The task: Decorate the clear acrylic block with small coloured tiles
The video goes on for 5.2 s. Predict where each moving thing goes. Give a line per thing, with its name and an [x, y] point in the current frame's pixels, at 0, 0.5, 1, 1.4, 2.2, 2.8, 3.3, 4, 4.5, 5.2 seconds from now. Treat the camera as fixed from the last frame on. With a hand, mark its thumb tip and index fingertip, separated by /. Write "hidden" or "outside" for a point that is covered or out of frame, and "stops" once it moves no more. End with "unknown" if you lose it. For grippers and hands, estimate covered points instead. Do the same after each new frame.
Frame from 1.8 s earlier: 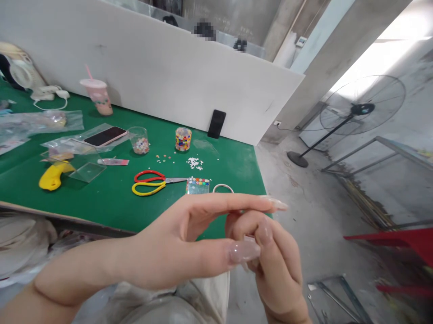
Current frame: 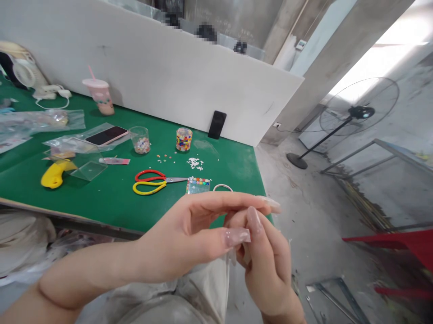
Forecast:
small tile with adhesive backing: hidden hidden hidden [226, 190] [241, 202] [241, 203] [241, 208] [243, 214] [241, 213] [232, 211]
left hand: [255, 233]/[278, 210] [233, 216]/[258, 193] [219, 187]/[234, 185] [208, 178]/[220, 170] [220, 212]/[218, 226] [225, 215]/[220, 232] [219, 223]/[220, 234] [218, 229]/[222, 247] [220, 226]/[219, 242] [208, 219]/[208, 235]
right hand: [250, 217]/[232, 251] [239, 198]/[233, 233] [219, 180]/[213, 192] [231, 177]/[219, 197] [248, 201]/[228, 192] [243, 201]/[224, 196] [243, 210]/[228, 200] [249, 215]/[234, 214] [242, 215]/[234, 215] [236, 211]/[226, 214]

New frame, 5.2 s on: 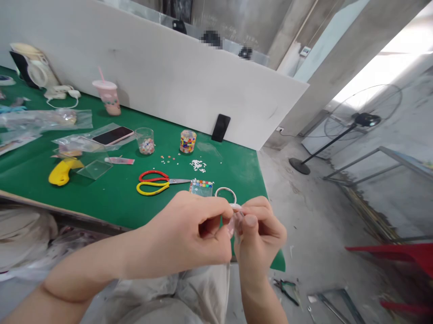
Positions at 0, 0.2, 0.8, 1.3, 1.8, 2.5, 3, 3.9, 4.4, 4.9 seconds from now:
left hand: [215, 222]/[215, 238] [220, 226]/[228, 233] [227, 213]/[222, 226] [228, 215]/[221, 229] [227, 213]/[226, 223] [232, 214]/[225, 228] [227, 208]/[219, 225] [225, 202]/[225, 208] [221, 203]/[221, 211] [222, 204]/[219, 218]
right hand: [243, 214]/[233, 217] [252, 212]/[237, 213] [241, 204]/[232, 214] [237, 203]/[234, 219] [246, 200]/[239, 223] [244, 203]/[237, 222] [238, 196]/[232, 212] stops

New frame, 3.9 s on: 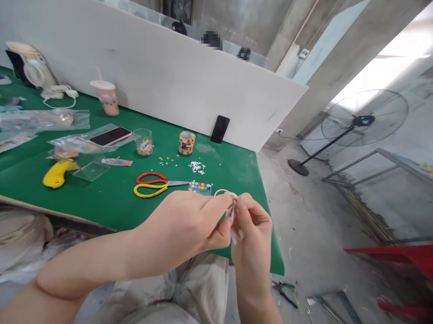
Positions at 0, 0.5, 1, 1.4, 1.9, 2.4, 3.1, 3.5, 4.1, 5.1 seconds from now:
small tile with adhesive backing: hidden hidden hidden [230, 203] [211, 197] [207, 190] [207, 187] [205, 185] [191, 183] [195, 185]
left hand: [224, 209]/[223, 214] [219, 211]/[220, 217] [221, 211]/[217, 226] [214, 206]/[219, 213] [185, 163]/[182, 165] [193, 169]/[193, 164] [194, 164]/[194, 160] [191, 159]/[190, 156] [191, 160]/[190, 157] [193, 183]/[186, 191]
right hand: [236, 199]/[231, 216] [233, 200]/[231, 221] [234, 201]/[233, 221] [236, 196]/[235, 219] [213, 200]/[210, 201] [210, 192]/[206, 192] [210, 188]/[206, 188] [208, 186]/[204, 185] [192, 184]/[189, 183] [212, 174]/[201, 179]

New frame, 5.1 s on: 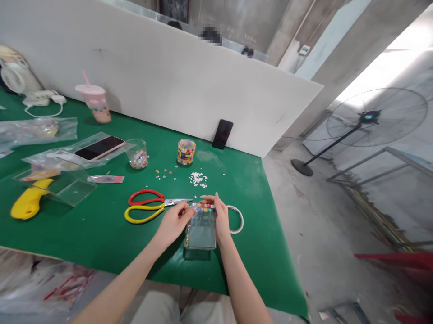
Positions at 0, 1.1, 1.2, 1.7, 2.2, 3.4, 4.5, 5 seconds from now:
clear acrylic block with coloured tiles: [201, 228] [201, 227] [201, 227] [206, 236] [206, 237] [206, 239] stops
left hand: [195, 209]/[187, 218] [187, 201]/[185, 202] [192, 206]/[185, 192] [206, 221]/[201, 199] [206, 221]/[201, 201] [206, 220]/[203, 209] [217, 228]/[216, 219] [217, 228]/[217, 218]
right hand: [217, 194]/[204, 200] [221, 196]/[205, 200] [221, 196]/[205, 204] [222, 205]/[215, 202] [222, 208]/[217, 202] [220, 208]/[217, 199] stops

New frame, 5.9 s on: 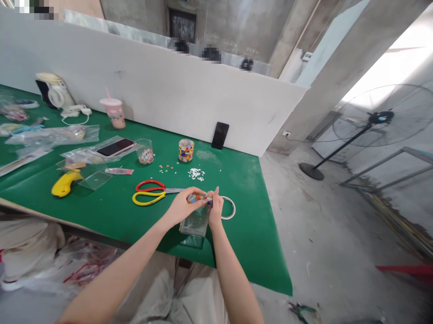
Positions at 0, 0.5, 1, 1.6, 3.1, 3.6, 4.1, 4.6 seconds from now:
left hand: [206, 200]/[204, 197] [200, 211]/[204, 200] [197, 207]/[206, 199] [200, 209]/[206, 199] [207, 201]/[202, 202] [202, 189]/[202, 193] [167, 165]/[164, 162] [180, 167]/[178, 163]

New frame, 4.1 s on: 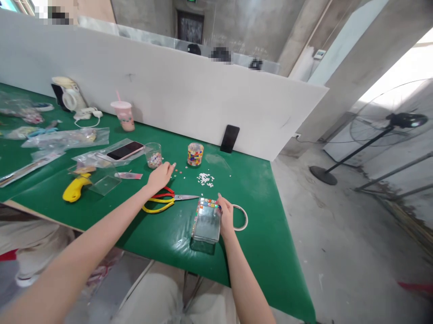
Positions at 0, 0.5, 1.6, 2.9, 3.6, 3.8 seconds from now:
thin white tape roll: [237, 217] [237, 217] [240, 242] [214, 295] [215, 287] [215, 283]
left hand: [176, 170]/[173, 167] [189, 172]/[187, 168] [206, 255]/[209, 216] [198, 323]/[196, 301] [202, 291]/[198, 293] [202, 281]/[202, 283]
right hand: [217, 196]/[215, 193] [216, 194]/[213, 195] [237, 261]/[233, 264] outside [220, 322]/outside [220, 310]/[216, 322]

